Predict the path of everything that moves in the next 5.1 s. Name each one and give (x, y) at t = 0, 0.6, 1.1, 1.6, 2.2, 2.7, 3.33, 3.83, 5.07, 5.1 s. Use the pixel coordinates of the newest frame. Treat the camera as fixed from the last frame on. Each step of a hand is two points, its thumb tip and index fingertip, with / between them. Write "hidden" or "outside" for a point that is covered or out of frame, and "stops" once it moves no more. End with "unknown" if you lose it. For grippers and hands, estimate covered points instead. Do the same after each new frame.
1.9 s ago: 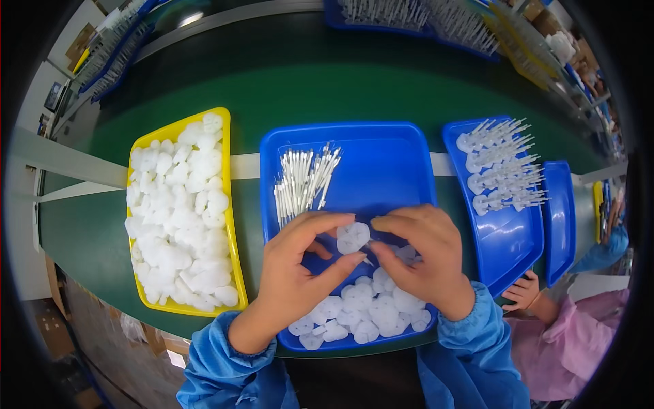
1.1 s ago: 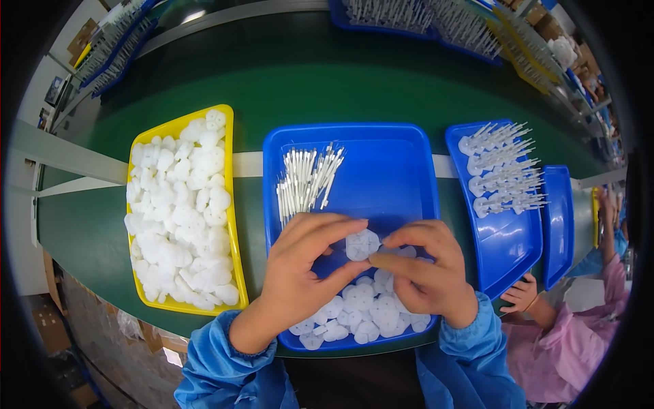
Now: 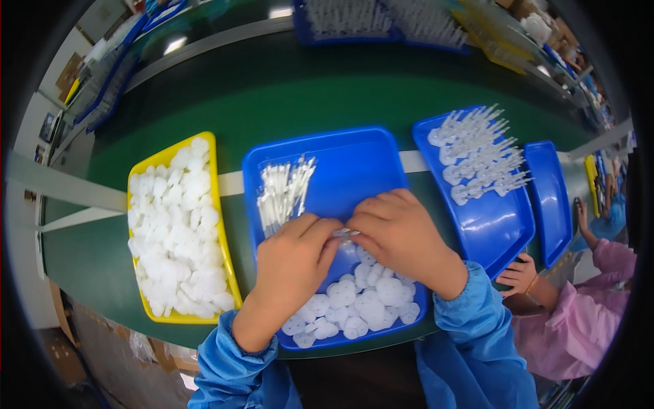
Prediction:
white plastic disc with pins: (345, 239) (481, 214) (494, 213) (489, 196) stops
white plastic disc: hidden hidden hidden hidden hidden (319, 227) (313, 225) (318, 228) (330, 235) (332, 237)
thin white metal-tipped pin: hidden hidden hidden hidden (331, 218) (351, 222) (353, 240) (349, 239) (359, 242) (357, 242)
left hand: (331, 242)/(335, 228) (310, 258)/(317, 244) (307, 291)/(309, 270) (316, 304)/(311, 283) (281, 300)/(297, 277) (310, 228)/(309, 200) (313, 239)/(308, 202) (313, 239)/(318, 214) (335, 254)/(328, 217) (337, 255)/(328, 218)
right hand: (355, 238)/(355, 230) (484, 223)/(488, 219) (486, 215)/(490, 209) (382, 233)/(386, 228) (350, 227)/(340, 216) (360, 235)/(356, 222) (352, 248)/(349, 236) stops

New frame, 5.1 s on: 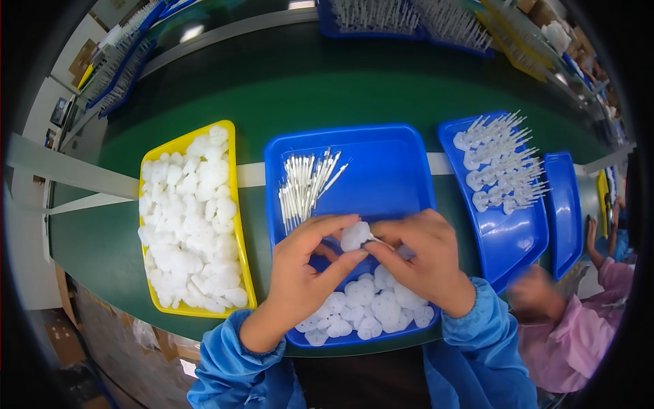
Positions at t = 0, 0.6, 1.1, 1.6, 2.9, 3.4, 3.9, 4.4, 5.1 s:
white plastic disc: (356, 236) (357, 242) (326, 237) (347, 228) (351, 237) (350, 233) (355, 241) (350, 238) (326, 218)
thin white metal-tipped pin: (380, 242) (353, 259) (327, 274) (361, 261) (366, 257) (365, 257) (364, 258) (363, 258) (322, 251)
thin white metal-tipped pin: hidden hidden hidden (385, 229) (363, 235) (367, 236) hidden hidden (340, 247)
left hand: (359, 254)/(353, 217) (364, 261)/(361, 219) (329, 245)/(329, 218) (345, 240)/(347, 210) (344, 249)/(353, 219) (358, 248)/(349, 211) (361, 261)/(357, 212) (348, 251)/(356, 224) (331, 236)/(330, 188)
right hand: (372, 247)/(373, 238) (388, 250)/(370, 232) (357, 204)/(345, 190) (376, 239)/(381, 227) (361, 243)/(367, 235) (362, 244)/(367, 233) (383, 247)/(363, 226) (399, 253)/(385, 240) (375, 200)/(369, 185)

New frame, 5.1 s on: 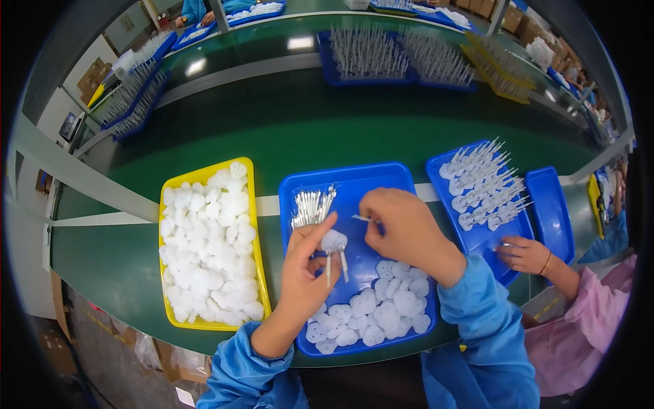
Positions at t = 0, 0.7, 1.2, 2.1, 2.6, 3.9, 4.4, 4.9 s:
white plastic disc: (332, 241) (338, 245) (343, 245) (354, 255) (354, 257) (362, 260) (359, 246) (366, 250)
thin white metal-tipped pin: (329, 270) (341, 277) (356, 272) (368, 279) hidden hidden hidden hidden
thin white metal-tipped pin: (344, 266) (357, 274) (362, 269) (374, 277) hidden hidden hidden hidden
thin white metal-tipped pin: (365, 219) (376, 259) (366, 255) (368, 254) hidden hidden hidden hidden
left hand: (336, 257)/(335, 216) (339, 260)/(339, 227) (336, 260)/(345, 233) (345, 268)/(356, 241) (361, 275)/(352, 240) (363, 277)/(361, 244) (342, 267)/(351, 222) (352, 251)/(358, 237)
right hand: (373, 226)/(367, 214) (372, 264)/(371, 252) (368, 266)/(367, 253) (363, 260)/(366, 251) (385, 268)/(366, 254) (394, 269)/(375, 252) (381, 248)/(372, 240) (373, 252)/(375, 248)

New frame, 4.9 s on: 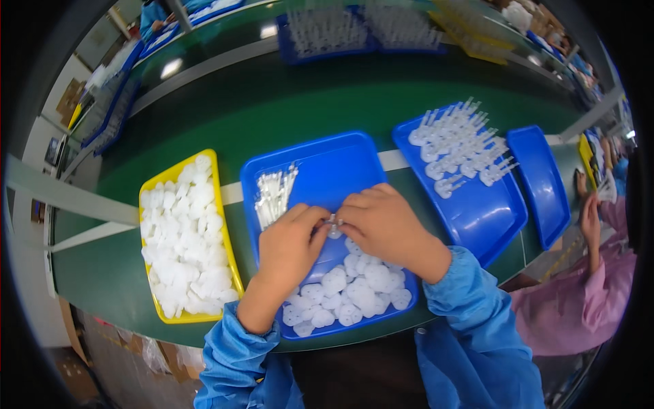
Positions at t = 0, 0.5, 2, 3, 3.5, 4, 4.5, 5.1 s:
white plastic disc: (333, 227) (476, 190) (465, 195) stops
white plastic disc: hidden hidden (264, 200) (297, 218) (307, 222) (311, 228) (312, 227) (322, 233)
thin white metal-tipped pin: hidden hidden (300, 192) (338, 226) (329, 226) (322, 223) hidden hidden
thin white metal-tipped pin: hidden hidden (308, 234) (308, 234) (308, 234) (308, 234) (308, 234) (320, 227)
left hand: (322, 229)/(326, 214) (305, 262)/(311, 253) (258, 204)/(255, 190) (303, 230)/(297, 203) (304, 233)/(306, 208) (306, 241)/(308, 212) (323, 243)/(307, 208) (323, 249)/(321, 210)
right hand: (343, 228)/(344, 224) (479, 198)/(482, 196) (305, 198)/(302, 190) (331, 233)/(327, 221) (327, 233)/(329, 225) (324, 229)/(326, 221) (339, 232)/(326, 213) (353, 243)/(332, 233)

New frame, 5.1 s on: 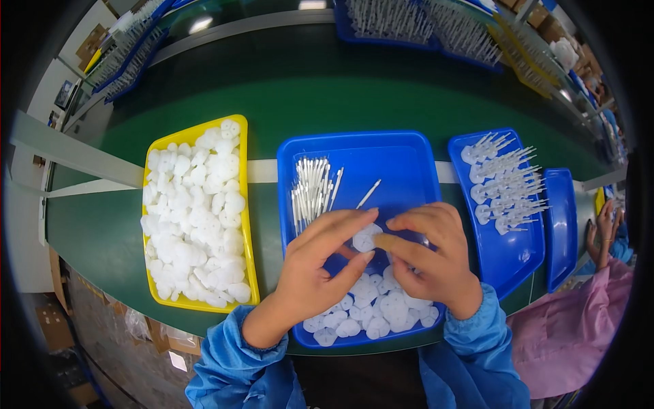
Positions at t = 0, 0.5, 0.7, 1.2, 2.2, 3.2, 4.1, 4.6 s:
white plastic disc: (367, 238) (339, 214) (346, 224) (344, 219) (356, 233) (365, 237) (353, 229) (348, 223)
thin white metal-tipped pin: hidden (356, 246) (366, 256) (360, 254) (373, 252) hidden (345, 262) (341, 255)
thin white metal-tipped pin: (379, 238) (387, 233) (382, 241) (383, 239) (372, 231) hidden (370, 258) (357, 262)
thin white metal-tipped pin: (369, 193) (369, 193) (369, 193) (369, 193) (369, 193) (369, 193) (386, 236) (383, 239)
left hand: (363, 255)/(374, 214) (339, 228)/(341, 199) (347, 235)/(351, 203) (343, 230)/(348, 200) (351, 246)/(360, 216) (365, 255)/(371, 213) (346, 246)/(358, 203) (341, 236)/(346, 202)
right hand: (395, 255)/(380, 242) (386, 233)/(388, 225) (376, 243)/(376, 234) (378, 242)/(376, 231) (368, 238)/(372, 231) (392, 252)/(378, 237) (378, 239)/(381, 228) (381, 244)/(378, 231)

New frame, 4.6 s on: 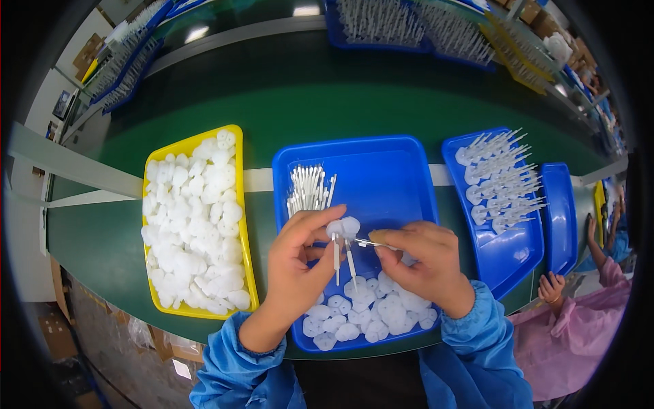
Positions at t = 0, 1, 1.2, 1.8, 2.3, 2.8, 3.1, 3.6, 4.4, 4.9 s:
white plastic disc: (343, 229) (344, 229) (343, 227) (350, 233) (354, 239) (357, 241) (360, 242) (360, 245) (364, 243) (367, 243)
thin white metal-tipped pin: (337, 261) (357, 259) (356, 258) (358, 266) (365, 267) (368, 269) hidden hidden hidden hidden
thin white metal-tipped pin: (352, 268) (363, 255) (362, 255) (364, 263) (371, 264) (376, 270) hidden hidden hidden hidden
left hand: (337, 242)/(341, 209) (335, 244)/(347, 215) (332, 243)/(346, 215) (338, 247)/(353, 217) (340, 251)/(358, 223) (344, 258)/(358, 225) (359, 263)/(356, 223) (359, 263)/(359, 226) (351, 256)/(362, 214) (346, 248)/(360, 228)
right hand: (376, 249)/(373, 236) (372, 256)/(369, 239) (372, 257)/(369, 240) (369, 255)/(371, 240) (370, 250)/(376, 239) (369, 248)/(374, 239) (383, 249)/(383, 233) (392, 263)/(372, 245) (379, 248)/(378, 229) (379, 248)/(377, 236)

